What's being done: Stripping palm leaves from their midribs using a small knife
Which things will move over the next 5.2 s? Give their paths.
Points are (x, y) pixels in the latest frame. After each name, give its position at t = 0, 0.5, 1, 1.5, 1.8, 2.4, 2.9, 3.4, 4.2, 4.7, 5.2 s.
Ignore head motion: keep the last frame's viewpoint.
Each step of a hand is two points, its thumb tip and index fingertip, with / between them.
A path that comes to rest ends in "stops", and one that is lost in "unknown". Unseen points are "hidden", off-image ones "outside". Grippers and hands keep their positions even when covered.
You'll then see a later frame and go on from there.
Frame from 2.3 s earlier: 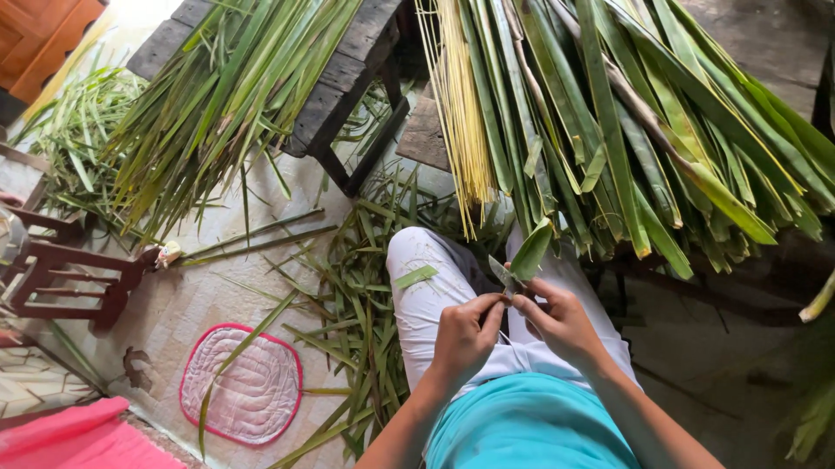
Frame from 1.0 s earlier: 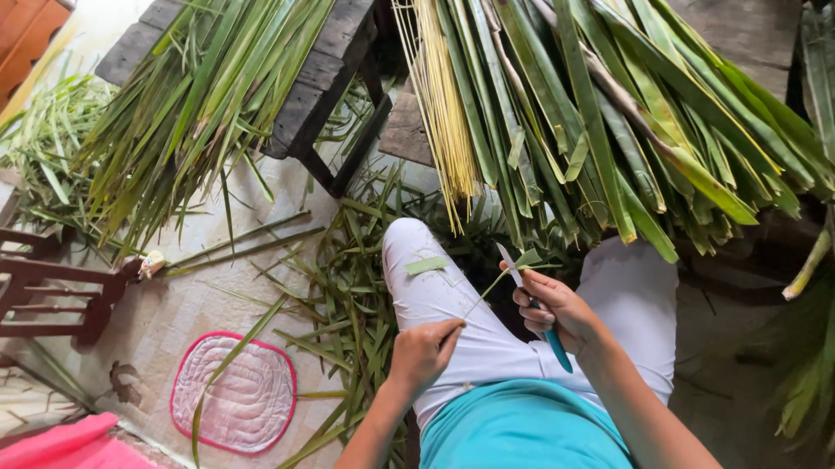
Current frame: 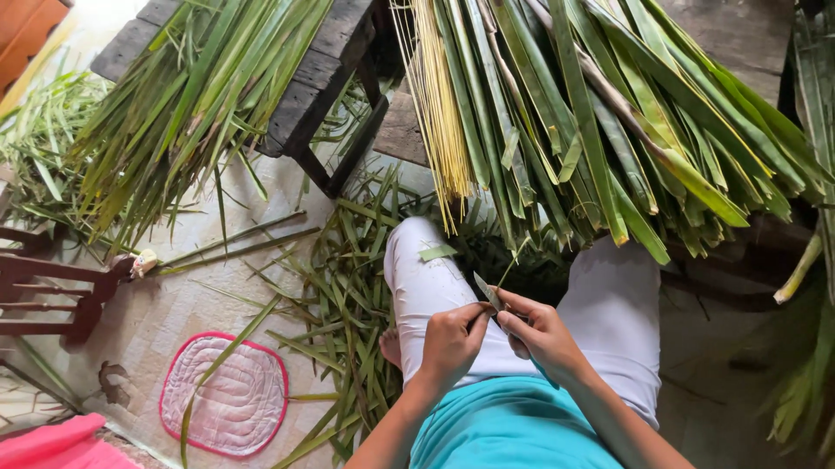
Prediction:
small knife with teal handle: (504, 313) (517, 287) (505, 327) (527, 309) (519, 318) (549, 309) (496, 311) (551, 310) (517, 328) (518, 326) (537, 318)
thin palm midrib with leaf remnant: (496, 292) (488, 301) (480, 288) (497, 295) (501, 284) (505, 289) (497, 278) (510, 284) (507, 278) (505, 281) (500, 290)
left hand: (489, 314)/(496, 312) (475, 333)/(480, 327) (469, 319)/(479, 327) (483, 325)/(492, 335) (484, 318)/(494, 327) (486, 327)/(491, 326) (482, 311)/(487, 309) (487, 326)/(494, 320) (484, 319)/(496, 319) (481, 322)/(494, 330) (481, 330)/(491, 337)
right hand: (501, 314)/(493, 286) (511, 284)/(503, 260) (495, 315)/(491, 284) (519, 299)/(509, 273) (512, 308)/(502, 283) (535, 280)/(527, 256) (498, 313)/(490, 288) (538, 282)/(524, 254) (508, 318)/(487, 293) (510, 314)/(492, 289) (519, 294)/(504, 267)

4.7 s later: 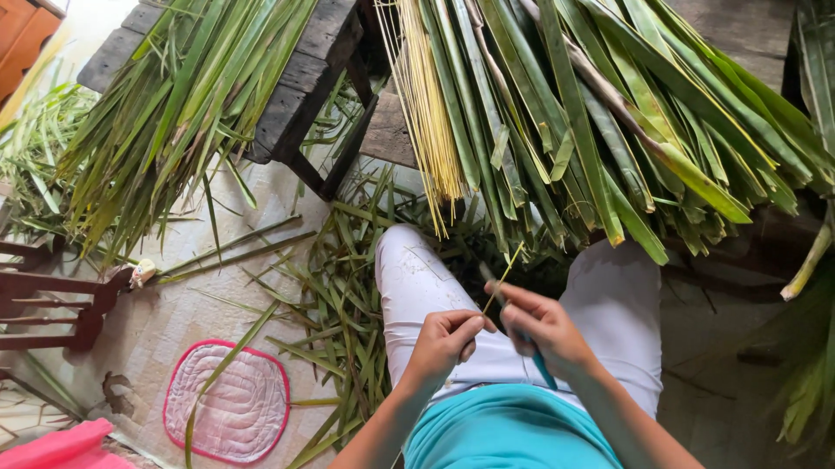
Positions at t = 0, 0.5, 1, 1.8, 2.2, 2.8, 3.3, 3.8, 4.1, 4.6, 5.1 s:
small knife with teal handle: (515, 326) (535, 317) (539, 313) (532, 315) (571, 299) (555, 318) (556, 307) (544, 295) (546, 289) (516, 332) (565, 302)
thin palm midrib with leaf remnant: (501, 280) (497, 290) (503, 286) (507, 293) (512, 308) (509, 289) (510, 294) (505, 297) (506, 296) (510, 274) (504, 283)
left hand: (479, 323)/(491, 331) (478, 331)/(489, 338) (479, 330)/(486, 320) (485, 331)/(496, 338) (481, 351)/(491, 358) (486, 332)/(494, 342) (486, 339)/(496, 343) (484, 340)/(493, 344) (483, 338)/(493, 343) (482, 318)/(488, 309) (473, 331)/(479, 327)
right hand: (508, 314)/(489, 288) (516, 293)/(500, 266) (527, 286)/(509, 259) (519, 298)/(520, 249) (559, 275)/(557, 241) (539, 289)/(524, 258) (544, 286)/(528, 256) (533, 290)/(526, 255) (535, 291)/(532, 252) (506, 323)/(492, 291) (556, 274)/(542, 245)

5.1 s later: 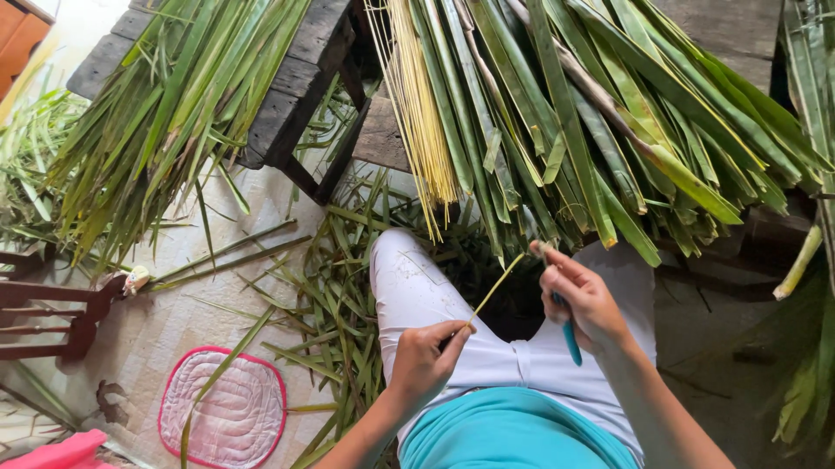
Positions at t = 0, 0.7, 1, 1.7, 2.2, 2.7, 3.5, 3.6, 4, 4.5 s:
small knife with teal handle: (558, 302) (511, 336) (556, 319) (540, 328) (540, 319) (567, 311) (536, 339) (535, 339) (531, 342) (527, 342)
thin palm midrib with leaf remnant: (497, 284) (504, 269) (508, 291) (507, 286) (505, 287) (503, 300) (435, 161) hidden hidden hidden
long green palm leaf: (441, 103) (441, 103) (441, 103) (441, 103) (441, 103) (441, 103) (441, 103) (441, 103) (444, 104) (454, 91)
left hand: (467, 333)/(473, 328) (477, 316)/(486, 314) (481, 339)/(490, 340) (481, 331)/(490, 339) (477, 333)/(481, 324) (449, 309)/(464, 299) (439, 188)/(438, 188) (437, 183)/(438, 181) (453, 190)/(460, 185) (472, 162)/(475, 157)
right hand: (548, 275)/(534, 246) (499, 323)/(486, 286) (544, 286)/(531, 249) (524, 313)/(511, 271) (529, 301)/(508, 272) (562, 280)/(549, 252) (527, 316)/(513, 292) (526, 318)/(511, 294) (520, 319)/(506, 295) (516, 317)/(501, 295)

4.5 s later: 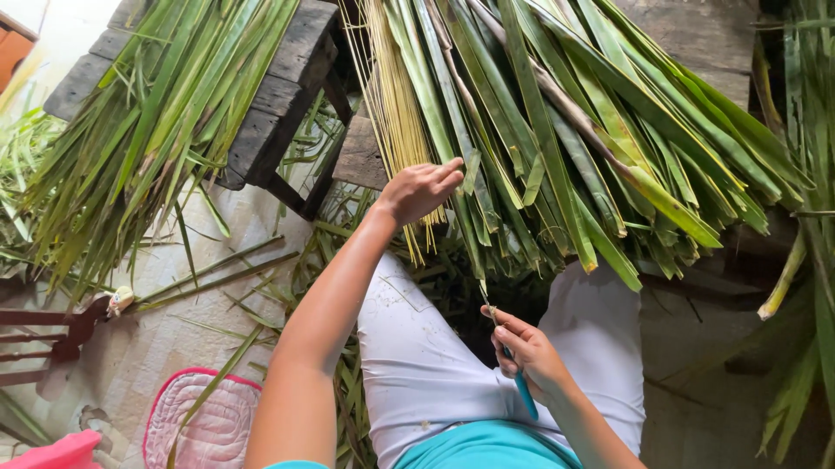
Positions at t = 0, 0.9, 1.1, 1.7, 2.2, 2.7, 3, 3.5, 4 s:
small knife with teal handle: (509, 357) (521, 343) (526, 342) (513, 336) (502, 355) (485, 358) (483, 341) (507, 315) (498, 311)
long green palm leaf: (428, 111) (355, 122) (352, 293) (433, 388) (430, 396) (427, 379) (425, 394) (429, 407) (435, 401)
left hand: (452, 177)/(455, 172) (499, 207)/(518, 193) (485, 265)/(491, 251) (472, 334)/(486, 315) (473, 339)/(480, 340) (469, 336)/(469, 348) (474, 337)/(475, 347) (473, 360)/(476, 373) (471, 364)/(475, 371)
right hand: (498, 332)/(483, 309) (515, 317)/(502, 285) (527, 322)/(529, 269) (508, 316)/(503, 286) (492, 334)/(484, 301) (484, 357)/(467, 331) (491, 347)/(479, 336) (503, 327)/(501, 282) (494, 320)/(492, 284)

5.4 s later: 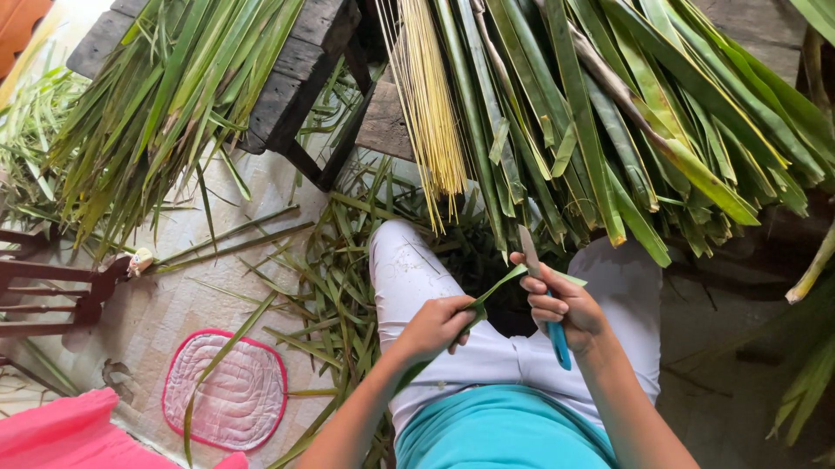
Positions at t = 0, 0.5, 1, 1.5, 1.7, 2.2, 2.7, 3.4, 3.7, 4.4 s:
small knife with teal handle: (545, 294) (537, 314) (520, 322) (512, 295) (529, 280) (543, 288) (514, 299) (531, 321) (512, 320) (514, 324)
long green palm leaf: (450, 332) (450, 326) (449, 327) (466, 327) (462, 336) (442, 326) (464, 319) (463, 321) (461, 336) (467, 327)
left hand: (470, 315)/(481, 320) (482, 290)/(486, 301) (494, 279)/(489, 290) (498, 298)/(491, 304) (488, 312)/(491, 309) (457, 309)/(460, 306) (478, 307)/(482, 292) (483, 300)/(488, 303) (488, 301)/(496, 318) (487, 307)/(491, 299)
right hand: (543, 266)/(521, 257) (528, 287)/(536, 252) (510, 302)/(505, 269) (507, 304)/(501, 285) (525, 286)/(516, 274) (533, 270)/(529, 245) (506, 297)/(503, 269) (518, 293)/(517, 258) (504, 315)/(498, 282) (508, 315)/(499, 284)

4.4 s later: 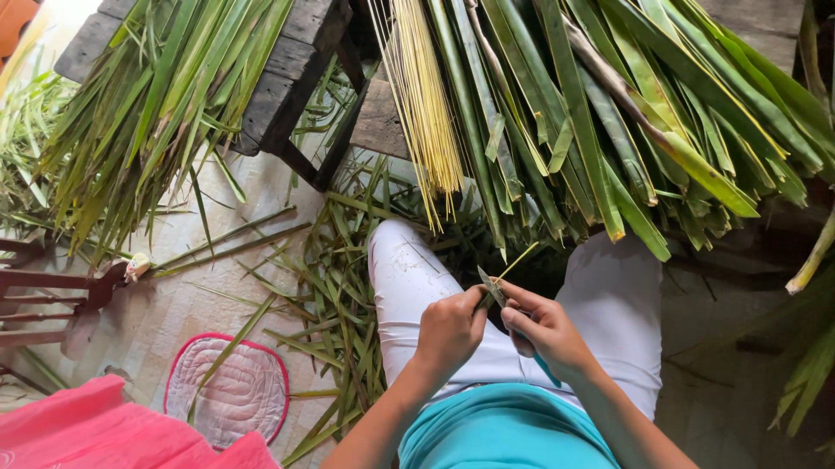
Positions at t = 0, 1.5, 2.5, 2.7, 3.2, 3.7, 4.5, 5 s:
small knife with teal handle: (511, 319) (544, 313) (527, 314) (536, 317) (522, 323) (510, 324) (510, 327) (513, 304)
long green palm leaf: (465, 323) (456, 337) (466, 330) (464, 327) (466, 331) (468, 337) (463, 347) (466, 350)
left hand: (484, 303)/(488, 295) (481, 306)/(488, 324) (486, 312)/(496, 304) (476, 314)/(493, 302) (489, 306)/(502, 299) (490, 300)/(500, 297) (499, 306)/(501, 324) (506, 299)/(510, 317)
right hand: (505, 311)/(496, 280) (531, 287)/(520, 255) (518, 299)/(507, 267) (523, 291)/(510, 262) (515, 304)/(503, 274) (503, 327)/(494, 280) (513, 337)/(493, 292) (521, 320)/(509, 285)

